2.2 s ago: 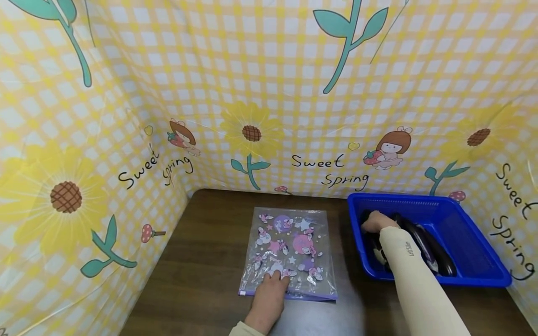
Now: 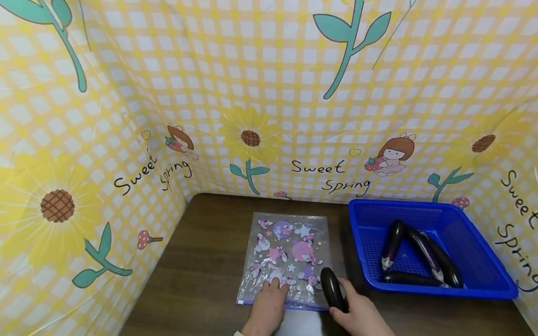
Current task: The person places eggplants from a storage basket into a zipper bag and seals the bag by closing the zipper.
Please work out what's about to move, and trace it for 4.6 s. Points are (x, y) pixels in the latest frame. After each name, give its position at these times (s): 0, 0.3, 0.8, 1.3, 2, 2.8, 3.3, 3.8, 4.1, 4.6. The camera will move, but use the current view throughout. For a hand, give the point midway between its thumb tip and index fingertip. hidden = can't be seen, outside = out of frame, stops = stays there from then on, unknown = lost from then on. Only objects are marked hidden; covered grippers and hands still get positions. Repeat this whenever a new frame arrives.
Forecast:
dark purple eggplant: (336, 299) (327, 312) (313, 328) (314, 319) (315, 307) (315, 294) (314, 299) (314, 298) (316, 285) (318, 272)
right hand: (324, 291) (315, 307) (300, 324) unknown

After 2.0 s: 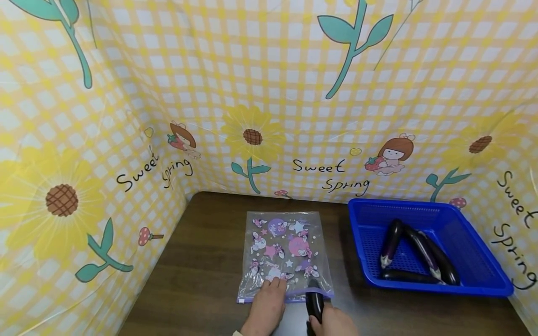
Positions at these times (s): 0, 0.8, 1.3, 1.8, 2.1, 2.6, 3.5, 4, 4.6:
dark purple eggplant: (314, 304) (315, 292) (314, 297) (314, 296) (315, 283) (317, 270) (314, 259) stops
right hand: (307, 316) (306, 303) (307, 312) (304, 319) (304, 317) (310, 299) (317, 301) (325, 281) (361, 244)

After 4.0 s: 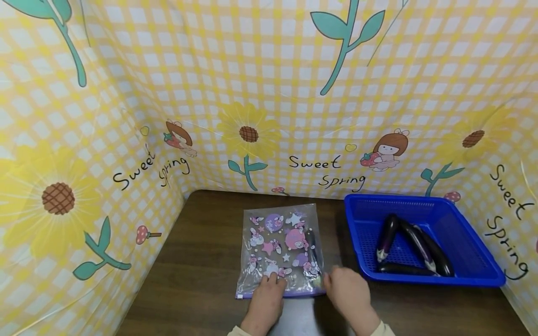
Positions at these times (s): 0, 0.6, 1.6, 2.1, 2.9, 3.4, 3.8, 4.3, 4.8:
right hand: (322, 275) (357, 239) unknown

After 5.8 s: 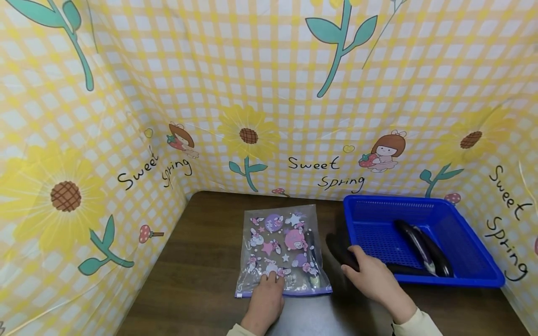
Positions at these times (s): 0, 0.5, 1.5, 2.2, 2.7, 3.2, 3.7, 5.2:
dark purple eggplant: (348, 259) (323, 287) (308, 315) (307, 301) (306, 284) (306, 284) (305, 285) (301, 265)
right hand: (334, 255) (311, 287) (307, 316) (301, 308) (301, 301) (307, 307) (308, 312) (309, 292)

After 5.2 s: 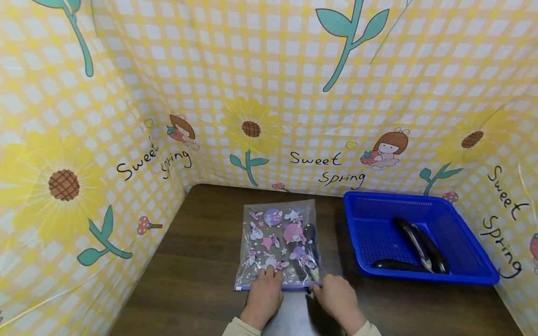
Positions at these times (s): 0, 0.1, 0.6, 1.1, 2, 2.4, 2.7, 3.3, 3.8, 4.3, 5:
dark purple eggplant: (414, 240) (414, 240) (414, 240) (414, 240) hidden hidden (415, 240) (405, 234) (394, 234) (381, 236) (367, 244)
right hand: (309, 287) (310, 283) (344, 243) (391, 234) unknown

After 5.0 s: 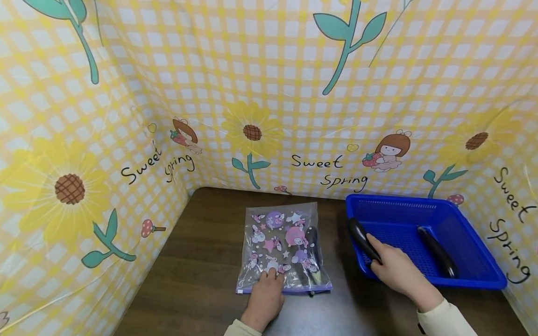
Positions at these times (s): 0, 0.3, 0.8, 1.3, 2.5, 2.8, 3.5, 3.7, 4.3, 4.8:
dark purple eggplant: (368, 247) (364, 252) (350, 256) (328, 275) (294, 310) (294, 301) (292, 278) stops
right hand: (359, 245) (354, 250) (345, 259) (326, 280) (292, 310) (293, 306) (292, 294) (292, 293) (292, 301) (285, 317)

